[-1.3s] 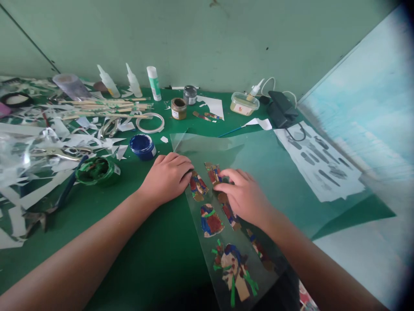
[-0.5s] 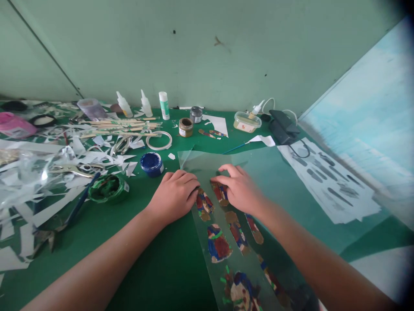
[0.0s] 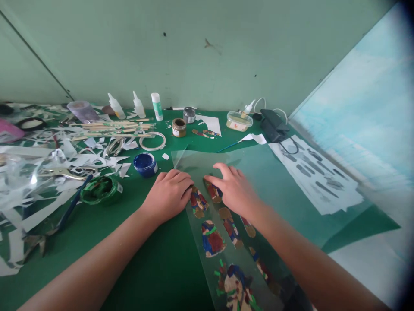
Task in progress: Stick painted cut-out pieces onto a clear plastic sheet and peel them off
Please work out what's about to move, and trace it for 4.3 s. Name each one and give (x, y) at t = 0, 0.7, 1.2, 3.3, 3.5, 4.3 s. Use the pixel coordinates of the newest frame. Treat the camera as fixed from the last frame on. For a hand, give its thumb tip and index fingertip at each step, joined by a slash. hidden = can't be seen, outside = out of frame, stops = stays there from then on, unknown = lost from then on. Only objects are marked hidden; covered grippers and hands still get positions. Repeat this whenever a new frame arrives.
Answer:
narrow painted cut-out strip: (199, 133) (199, 133) (199, 133) hidden hidden (206, 141)
left hand: (191, 188)/(194, 185) (193, 189)/(194, 185) (192, 189)/(194, 186) (183, 180)/(189, 181) stops
right hand: (226, 184)/(208, 177) (240, 191)/(217, 181) (238, 199)/(218, 195) unknown

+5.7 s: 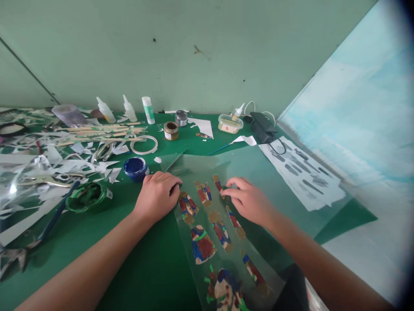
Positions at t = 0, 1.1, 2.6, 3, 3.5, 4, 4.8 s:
narrow painted cut-out strip: (219, 186) (219, 188) (220, 197) (221, 195) (219, 193) (219, 191) (216, 194)
right hand: (234, 192)/(222, 196) (229, 180)/(214, 177) (234, 196)/(223, 197) (230, 189)/(216, 186) (228, 194)/(218, 192) (227, 195)/(222, 200) (201, 138)/(203, 138)

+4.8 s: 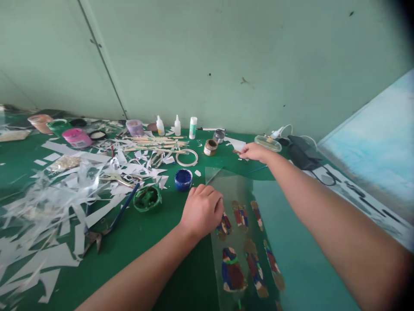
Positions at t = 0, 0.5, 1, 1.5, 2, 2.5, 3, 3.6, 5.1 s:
small painted cut-out piece: (238, 153) (236, 185) (228, 197) (220, 189) (220, 192) (220, 193) (223, 193) (223, 193) (220, 194)
left hand: (220, 199)/(222, 201) (217, 192)/(220, 191) (209, 195)/(208, 195) (207, 196)/(207, 190) (208, 196)/(207, 191) (208, 201)/(213, 191) (208, 200)/(213, 191) (208, 200)/(214, 191) (209, 198)/(212, 193)
right hand: (238, 156)/(240, 157) (239, 186)/(236, 187) (230, 194)/(228, 192) (222, 187)/(224, 188) (223, 189)/(225, 190) (223, 191)/(224, 188) (245, 196)/(227, 192) (246, 194)/(226, 190) (223, 192)/(220, 197)

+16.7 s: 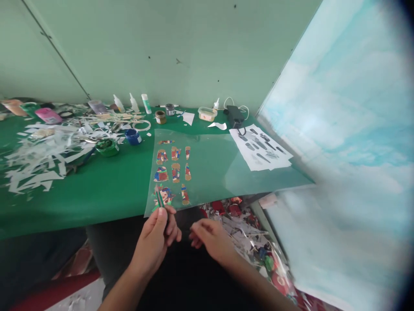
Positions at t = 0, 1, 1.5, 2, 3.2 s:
green craft knife: (160, 200) (181, 216) (180, 215) (176, 213) (175, 216)
left hand: (167, 206)/(176, 211) (182, 225)/(188, 224) (174, 225)/(184, 228) (175, 219)/(182, 221) (174, 222)/(177, 233)
right hand: (193, 221)/(193, 231) (195, 195)/(190, 203) (189, 197)/(188, 203) (186, 199)/(185, 206) (180, 206)/(182, 214)

